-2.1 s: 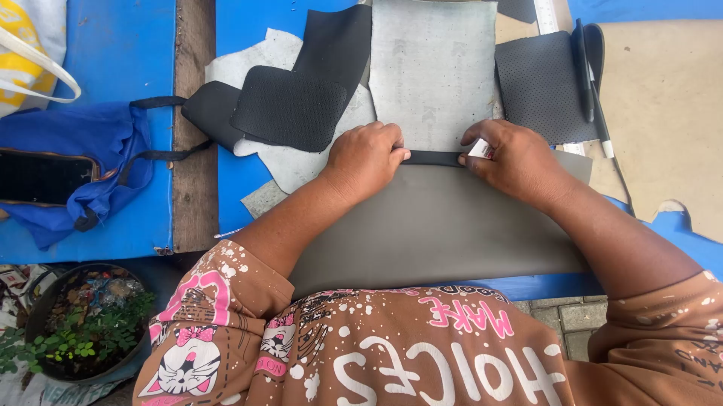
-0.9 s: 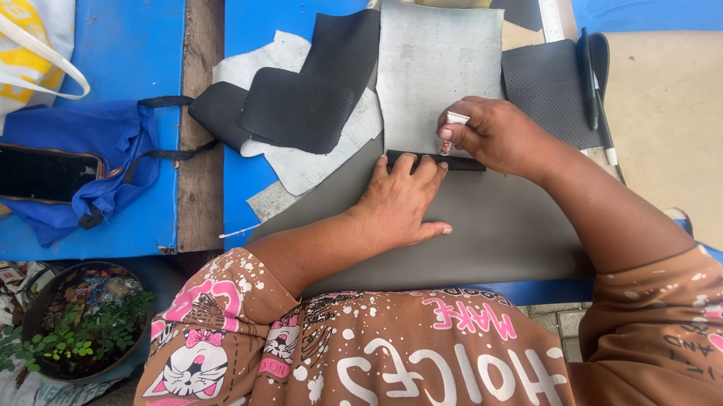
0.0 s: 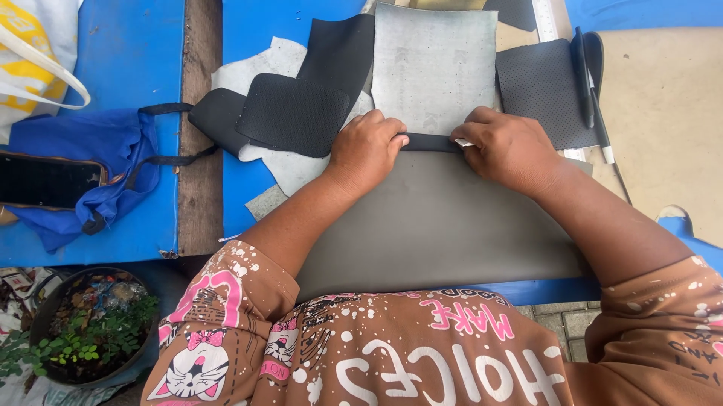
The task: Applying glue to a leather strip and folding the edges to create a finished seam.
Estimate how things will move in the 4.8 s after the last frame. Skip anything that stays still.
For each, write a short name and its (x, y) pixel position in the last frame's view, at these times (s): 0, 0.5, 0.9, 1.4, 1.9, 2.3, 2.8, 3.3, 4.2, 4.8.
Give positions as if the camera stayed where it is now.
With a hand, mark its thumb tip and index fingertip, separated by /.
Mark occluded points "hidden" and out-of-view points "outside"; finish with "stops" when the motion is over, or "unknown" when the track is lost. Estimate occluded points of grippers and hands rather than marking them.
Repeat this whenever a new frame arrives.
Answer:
black leather strip with pale gray backing: (434, 79) (420, 102) (417, 95) (418, 102) (420, 100) (418, 96) (415, 111) (383, 109) (414, 111) (413, 103)
small white and red glue tube: (463, 142) (464, 165) (419, 125) (452, 136) (474, 156) (468, 146) (468, 157) (403, 117) (464, 134) (474, 131)
left hand: (398, 140)/(399, 132) (429, 208)/(429, 168) (438, 221)/(426, 166) (436, 218)/(424, 167) (410, 172)/(419, 164) (399, 146)/(396, 143) (430, 211)/(426, 167) (435, 228)/(422, 167) (433, 219)/(422, 166) (401, 146)/(404, 137)
right hand: (463, 147)/(463, 138) (463, 174)/(459, 159) (412, 122)/(408, 115) (440, 138)/(445, 133) (460, 167)/(463, 156) (457, 159)/(461, 143) (462, 163)/(462, 155) (392, 114)/(384, 101) (451, 144)/(458, 142) (462, 143)/(465, 129)

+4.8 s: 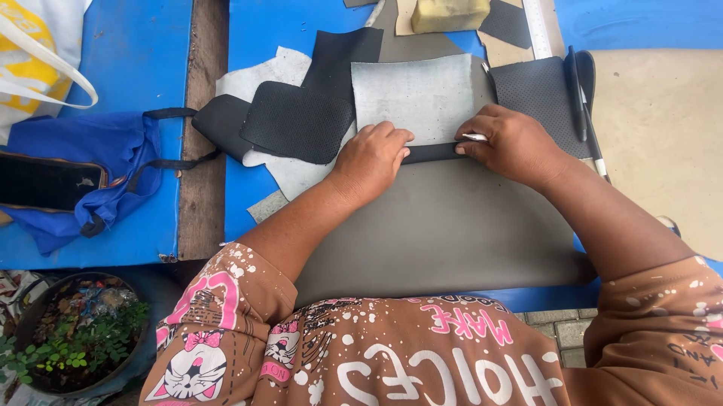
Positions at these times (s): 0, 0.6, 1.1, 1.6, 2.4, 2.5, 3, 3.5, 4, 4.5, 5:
black leather strip with pale gray backing: (415, 109) (414, 119) (406, 91) (407, 120) (414, 121) (414, 121) (415, 122) (452, 103) (397, 121) (416, 122) (413, 116)
small white and red glue tube: (473, 138) (464, 155) (392, 127) (428, 135) (469, 142) (458, 154) (455, 136) (378, 120) (415, 119) (488, 127) (460, 124)
left hand: (402, 151)/(405, 142) (422, 198)/(419, 165) (436, 230)/(417, 165) (437, 231)/(417, 166) (416, 200)/(417, 164) (404, 184)/(415, 162) (423, 188)/(424, 164) (433, 214)/(424, 162) (431, 215)/(423, 162) (436, 215)/(423, 157) (387, 138)/(387, 123)
right hand: (462, 149)/(465, 135) (456, 172)/(455, 151) (380, 139)/(377, 128) (421, 144)/(430, 137) (458, 160)/(457, 143) (452, 178)/(451, 154) (452, 150)/(456, 134) (368, 119)/(368, 117) (405, 118)/(409, 116) (480, 125)/(492, 129) (453, 134)/(453, 124)

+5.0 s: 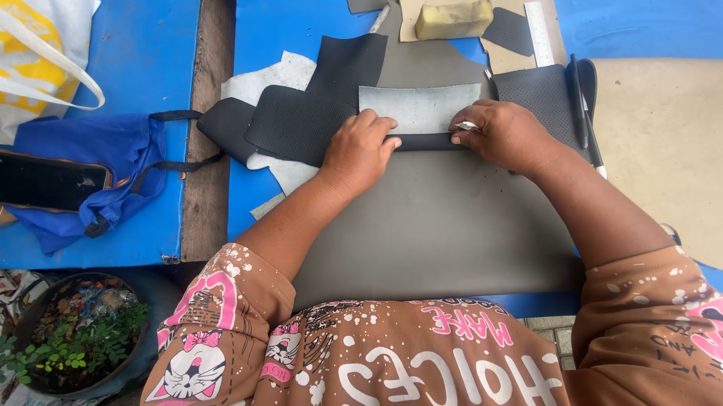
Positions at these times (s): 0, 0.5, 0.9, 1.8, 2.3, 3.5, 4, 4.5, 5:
black leather strip with pale gray backing: (419, 118) (422, 136) (418, 136) (412, 138) (368, 138) (427, 142) (418, 135) (419, 137) (373, 141)
small white and red glue tube: (465, 127) (457, 146) (463, 145) (442, 116) (389, 131) (470, 138) (464, 131) (465, 118) (400, 120)
left hand: (393, 140)/(393, 126) (401, 155)/(402, 141) (422, 195)/(418, 158) (423, 204)/(419, 162) (423, 204)/(418, 165) (399, 156)/(414, 155) (421, 158)/(419, 155) (427, 195)/(420, 153) (425, 195)/(420, 155)
right hand: (458, 137)/(458, 127) (449, 163)/(450, 146) (449, 162)/(452, 144) (426, 113)/(424, 113) (381, 154)/(376, 140) (467, 150)/(468, 141) (455, 144)/(461, 131) (438, 122)/(443, 117) (388, 128)/(391, 121)

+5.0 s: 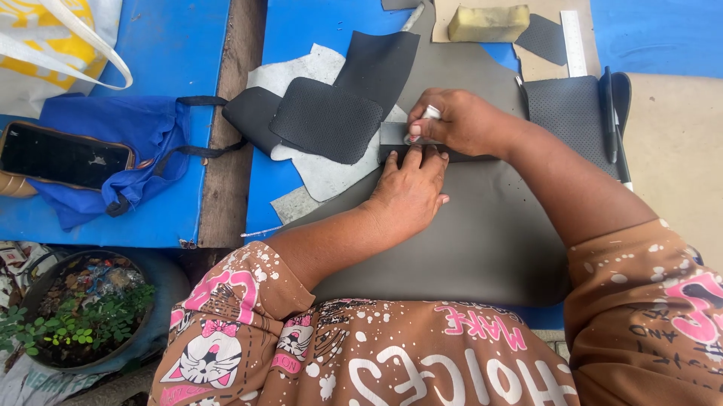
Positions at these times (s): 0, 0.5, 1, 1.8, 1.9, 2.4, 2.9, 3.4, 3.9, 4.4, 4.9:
black leather strip with pale gray backing: (394, 141) (419, 139) (437, 141) (440, 140) (441, 141) (449, 150) (452, 144) (443, 156) (468, 94) (461, 126) (470, 118)
small white and red glue tube: (425, 122) (453, 124) (479, 147) (474, 125) (478, 130) (505, 114) (500, 134) (484, 154) (478, 151) (513, 145) (536, 87)
left hand: (443, 199)/(441, 158) (440, 196)/(438, 158) (433, 188)/(438, 157) (418, 153)/(422, 127) (418, 157)/(422, 139) (417, 161)/(421, 154) (422, 155)/(424, 146) (416, 142)/(421, 136) (436, 150)/(440, 96) (442, 222)/(450, 192) (439, 195)/(446, 215)
right hand: (412, 129)/(415, 122) (440, 130)/(441, 125) (464, 172)/(464, 148) (473, 138)/(469, 125) (475, 137)/(472, 124) (492, 123)/(494, 110) (491, 145)/(489, 129) (471, 166)/(470, 142) (471, 166)/(483, 140) (502, 157)/(503, 145) (538, 92)/(539, 80)

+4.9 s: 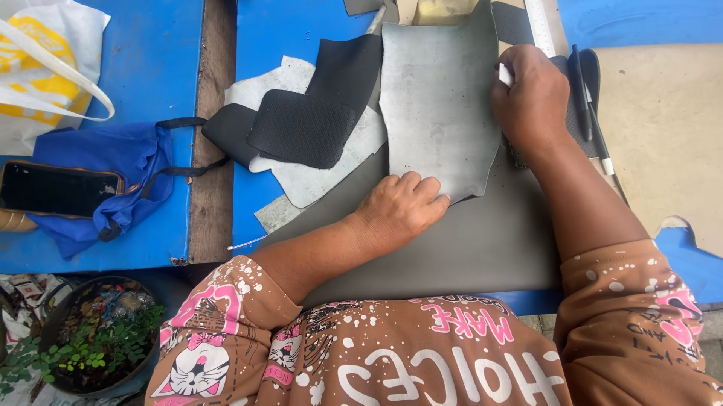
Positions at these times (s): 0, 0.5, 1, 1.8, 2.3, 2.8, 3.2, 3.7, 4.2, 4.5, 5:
small white and red glue tube: (505, 76) (458, 189) (435, 170) (424, 177) (485, 177) (520, 163) (494, 165) (484, 180) (479, 197) (483, 194) (465, 161)
left hand: (415, 191)/(423, 211) (398, 181)/(408, 176) (395, 194)/(408, 172) (393, 190)/(406, 172) (391, 188)/(409, 170) (395, 191)/(407, 187) (402, 176)/(409, 166) (401, 177)/(404, 173) (399, 185)/(397, 185) (421, 216)/(434, 192) (438, 246)/(435, 197)
right hand: (507, 80)/(507, 68) (461, 207)/(461, 193) (430, 187)/(429, 164) (409, 186)/(410, 172) (469, 188)/(472, 176) (500, 170)/(500, 165) (482, 180)/(481, 169) (482, 183)/(474, 172) (473, 190)/(472, 187) (475, 192)/(475, 183) (443, 177)/(444, 161)

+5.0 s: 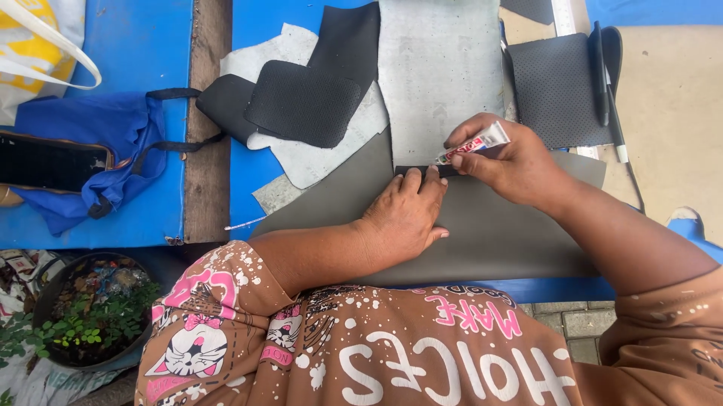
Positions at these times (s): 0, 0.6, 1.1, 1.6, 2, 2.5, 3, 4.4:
black leather strip with pale gray backing: (442, 83) (441, 85) (443, 82) (427, 92) stops
small white and red glue tube: (476, 143) (485, 149) (492, 160) (479, 151) (479, 148) (412, 148) (518, 141) (485, 115)
left hand: (442, 232)/(441, 181) (442, 219)/(448, 172) (416, 179)/(425, 165) (404, 160)/(401, 163) (440, 211)/(443, 170) (446, 230)/(435, 179) (436, 198)/(443, 168) (443, 209)/(434, 156)
right hand: (452, 160)/(453, 143) (473, 167)/(468, 158) (486, 169)/(489, 164) (479, 162)/(480, 154) (476, 157)/(485, 148) (391, 163)/(393, 151) (501, 151)/(503, 148) (462, 109)/(458, 104)

